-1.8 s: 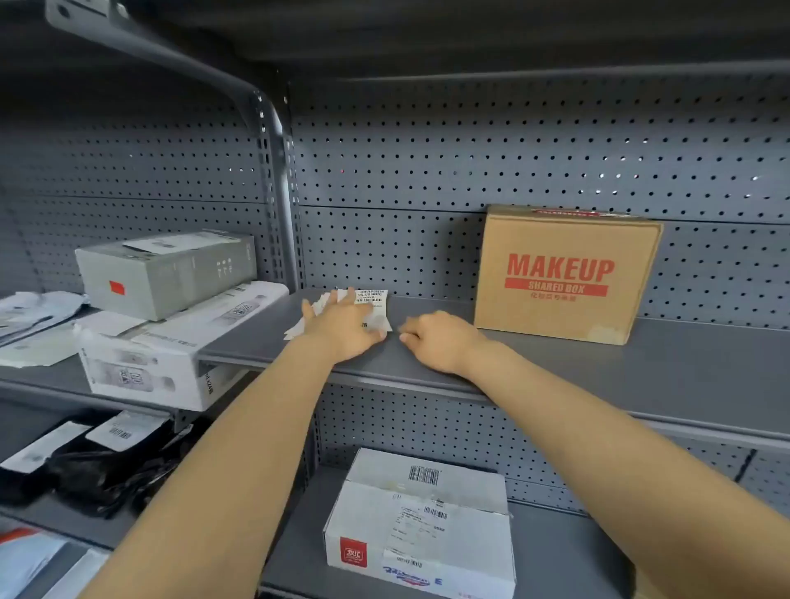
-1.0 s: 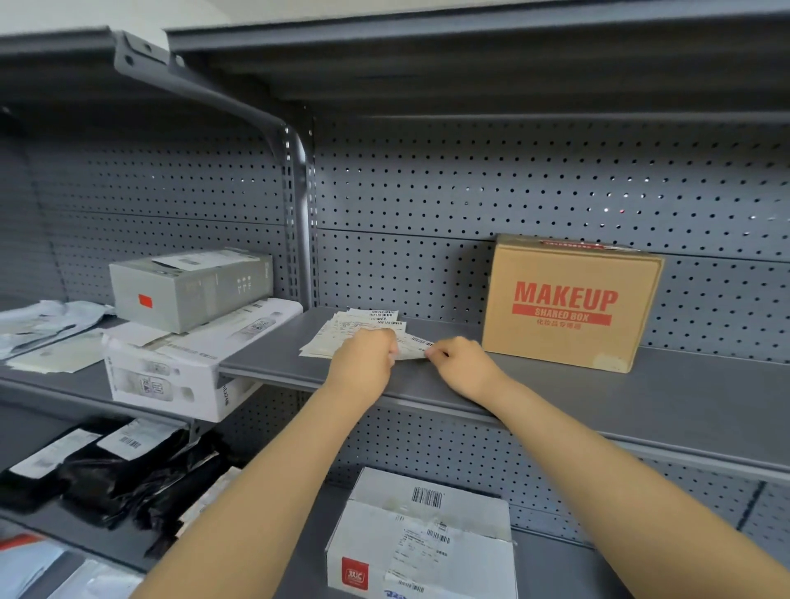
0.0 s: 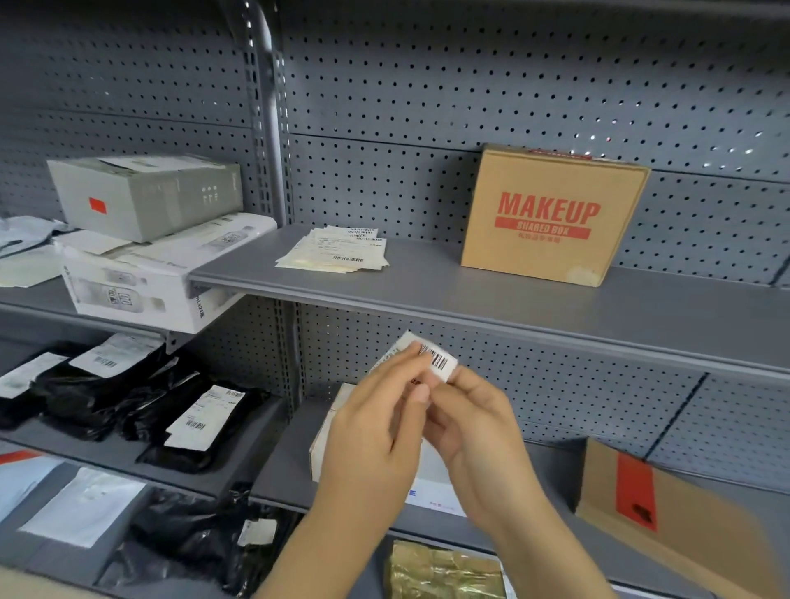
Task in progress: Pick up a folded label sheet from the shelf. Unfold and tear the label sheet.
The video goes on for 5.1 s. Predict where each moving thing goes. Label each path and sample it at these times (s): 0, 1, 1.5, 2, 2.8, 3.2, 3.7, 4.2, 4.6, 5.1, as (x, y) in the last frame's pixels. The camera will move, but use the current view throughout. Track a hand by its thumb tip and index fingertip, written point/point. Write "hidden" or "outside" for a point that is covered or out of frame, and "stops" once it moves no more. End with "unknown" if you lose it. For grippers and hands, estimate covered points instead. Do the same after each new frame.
white barcode shipping label: (413, 356) (387, 370) (410, 367) (404, 374) (421, 414) (445, 386) (464, 400) (458, 400) (445, 410) (445, 411)
translucent label backing paper: hidden hidden hidden hidden (439, 410) (479, 394) (518, 416) (554, 424) (570, 439) (587, 452)
left hand: (423, 389)/(436, 353) (427, 408)/(446, 368) (437, 410)/(432, 417) (420, 420)/(420, 433) (416, 402)/(423, 418) (423, 382)/(426, 384) (434, 388)/(444, 382) (416, 395)/(421, 393) (394, 402)/(402, 394) (384, 398)/(387, 390)
right hand: (421, 378)/(404, 366) (452, 381)/(439, 400) (431, 393)/(424, 411) (425, 407)/(421, 423) (453, 405)/(444, 421) (492, 393)/(500, 408) (551, 415)/(559, 418) (600, 441)/(601, 420) (629, 463)/(637, 448) (662, 474)/(674, 463)

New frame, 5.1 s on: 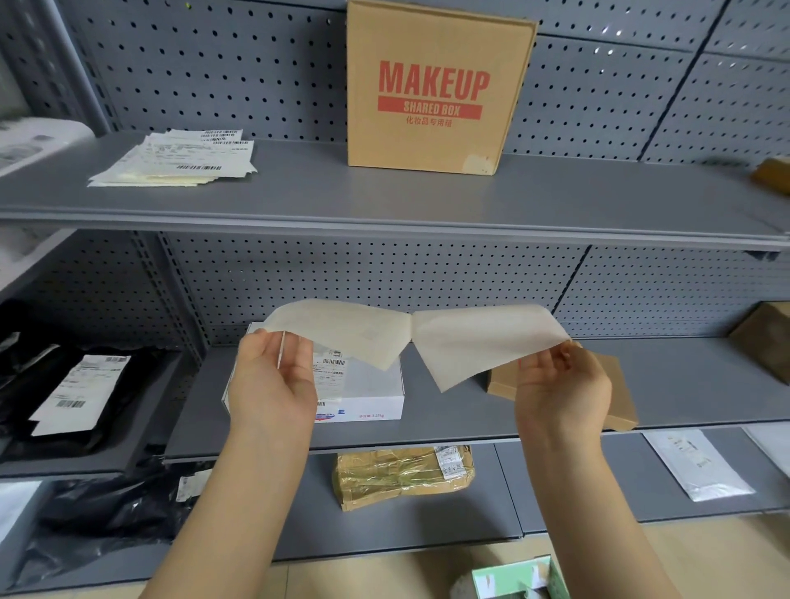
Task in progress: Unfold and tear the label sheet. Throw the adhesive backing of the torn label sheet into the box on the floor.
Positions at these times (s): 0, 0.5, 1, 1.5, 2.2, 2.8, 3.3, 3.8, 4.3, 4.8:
white barcode shipping label: (346, 329) (334, 316) (476, 378) (542, 411) (523, 505) (510, 514) (524, 504) (545, 475) (543, 412) (560, 312)
translucent label backing paper: (481, 340) (588, 367) (646, 451) (621, 520) (548, 571) (524, 588) (542, 582) (542, 582) (542, 582) hidden
left hand: (272, 328)/(275, 319) (330, 329)/(324, 346) (465, 373)/(470, 373) (532, 408)/(537, 408) (514, 496)/(516, 498) (501, 510)/(504, 508) (514, 500)/(516, 500) (519, 458)/(533, 470) (525, 400)/(519, 385) (524, 312)/(525, 299)
right hand: (552, 344)/(561, 332) (641, 399)/(657, 390) (706, 519)/(704, 508) (641, 588)/(632, 581) outside outside (529, 558)/(539, 567) (565, 516)/(567, 518) (581, 429)/(576, 432) (602, 336)/(598, 343)

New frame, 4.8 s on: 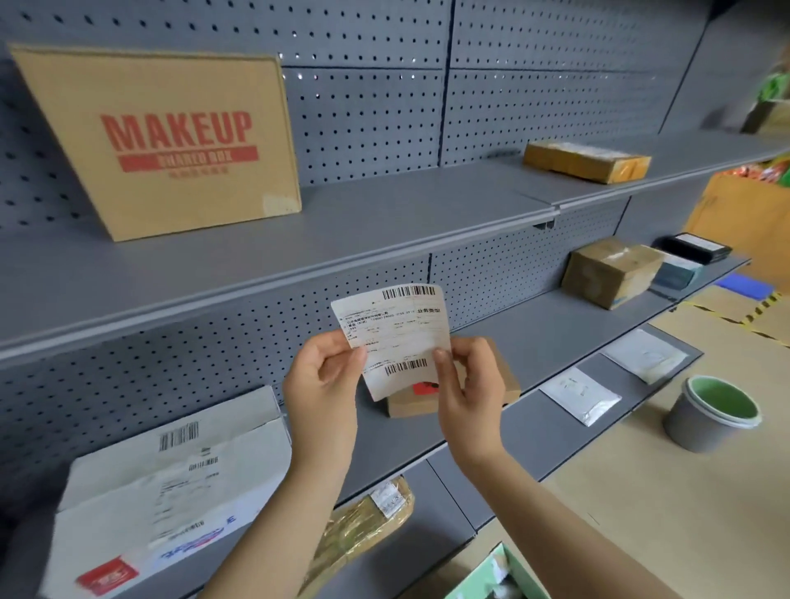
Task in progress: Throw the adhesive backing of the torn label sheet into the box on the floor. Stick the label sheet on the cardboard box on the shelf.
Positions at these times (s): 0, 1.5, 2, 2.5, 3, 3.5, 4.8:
white barcode shipping label: (395, 336) (184, 133) (193, 153) (196, 147) (193, 148) (196, 150) (185, 137)
left hand: (362, 349)/(357, 336) (100, 97)/(98, 94) (121, 130)/(127, 131) (126, 123)/(134, 125) (124, 125)/(131, 128) (120, 123)/(129, 133) (140, 189)/(151, 129)
right hand: (439, 346)/(438, 355) (241, 138)/(249, 151) (237, 159)/(242, 166) (239, 149)/(244, 158) (236, 145)/(243, 158) (241, 148)/(246, 168) (239, 165)/(203, 140)

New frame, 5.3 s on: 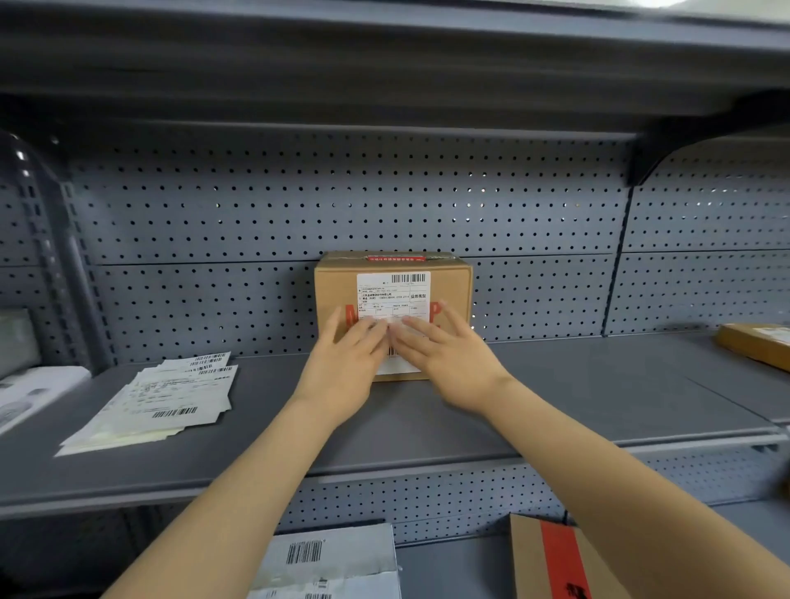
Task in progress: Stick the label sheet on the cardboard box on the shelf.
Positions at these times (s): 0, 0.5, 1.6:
left hand: (363, 366)/(387, 329) (352, 381)/(391, 350) (322, 371)/(365, 333)
right hand: (444, 370)/(405, 337) (445, 373)/(402, 352) (464, 365)/(421, 337)

